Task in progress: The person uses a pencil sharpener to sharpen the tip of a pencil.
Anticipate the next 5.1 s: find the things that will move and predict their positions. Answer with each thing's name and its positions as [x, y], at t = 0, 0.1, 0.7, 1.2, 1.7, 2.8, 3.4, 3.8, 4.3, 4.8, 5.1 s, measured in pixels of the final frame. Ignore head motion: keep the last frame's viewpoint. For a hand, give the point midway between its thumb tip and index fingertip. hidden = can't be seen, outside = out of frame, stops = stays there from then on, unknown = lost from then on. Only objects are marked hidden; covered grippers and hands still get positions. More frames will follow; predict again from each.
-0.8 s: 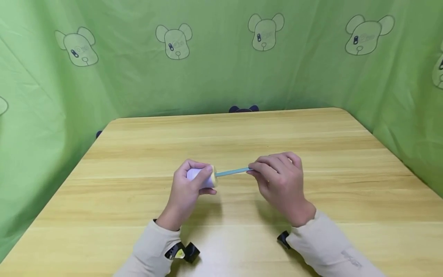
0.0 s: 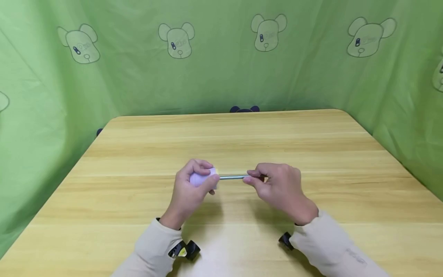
purple pencil sharpener with yellow top: [204, 178] [208, 183] [203, 176] [206, 180] [211, 184] [205, 179] [204, 178] [204, 179] [206, 181] [207, 177] [210, 180]
blue striped pencil: [245, 177] [249, 183] [244, 171] [247, 178] [251, 188] [246, 177] [245, 172] [245, 177] [247, 183] [249, 176] [250, 174]
left hand: [224, 177] [227, 181] [223, 169] [226, 175] [232, 183] [224, 174] [223, 171] [224, 172] [227, 176] [228, 175] [233, 180]
right hand: [257, 179] [260, 185] [259, 170] [260, 180] [265, 189] [257, 178] [258, 168] [262, 178] [262, 184] [262, 178] [264, 176]

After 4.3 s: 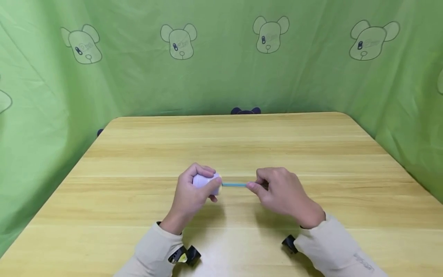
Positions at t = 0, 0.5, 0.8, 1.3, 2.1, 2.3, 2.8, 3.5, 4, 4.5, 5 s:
purple pencil sharpener with yellow top: [207, 183] [209, 180] [211, 182] [210, 183] [210, 180] [209, 180] [209, 182] [216, 188] [214, 185] [215, 189] [211, 186]
blue striped pencil: [248, 185] [250, 179] [251, 177] [250, 180] [250, 174] [250, 175] [249, 180] [257, 188] [254, 180] [253, 185] [258, 181]
left hand: [228, 178] [230, 177] [234, 183] [233, 184] [233, 179] [232, 180] [233, 183] [238, 191] [237, 186] [240, 189] [235, 186]
right hand: [264, 187] [264, 181] [265, 179] [264, 180] [263, 173] [263, 173] [265, 184] [275, 189] [259, 181] [253, 187] [263, 183]

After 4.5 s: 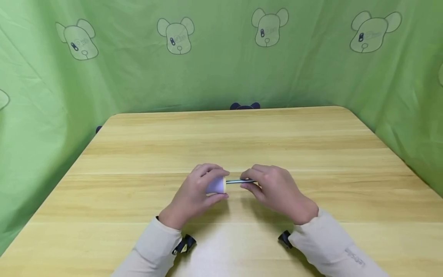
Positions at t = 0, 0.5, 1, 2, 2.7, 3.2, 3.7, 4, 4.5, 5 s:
purple pencil sharpener with yellow top: [214, 185] [210, 182] [205, 181] [205, 181] [202, 176] [198, 176] [195, 176] [193, 177] stops
blue striped pencil: [252, 181] [257, 177] [262, 175] [269, 170] [289, 172] [302, 181] [303, 188] [301, 192] [297, 195] [296, 196]
left hand: [238, 185] [234, 182] [230, 180] [229, 179] [221, 175] [216, 174] [210, 172] stops
right hand: [252, 183] [261, 179] [267, 177] [276, 172] [293, 163] [304, 172] [307, 178] [304, 181] [299, 185] [298, 185]

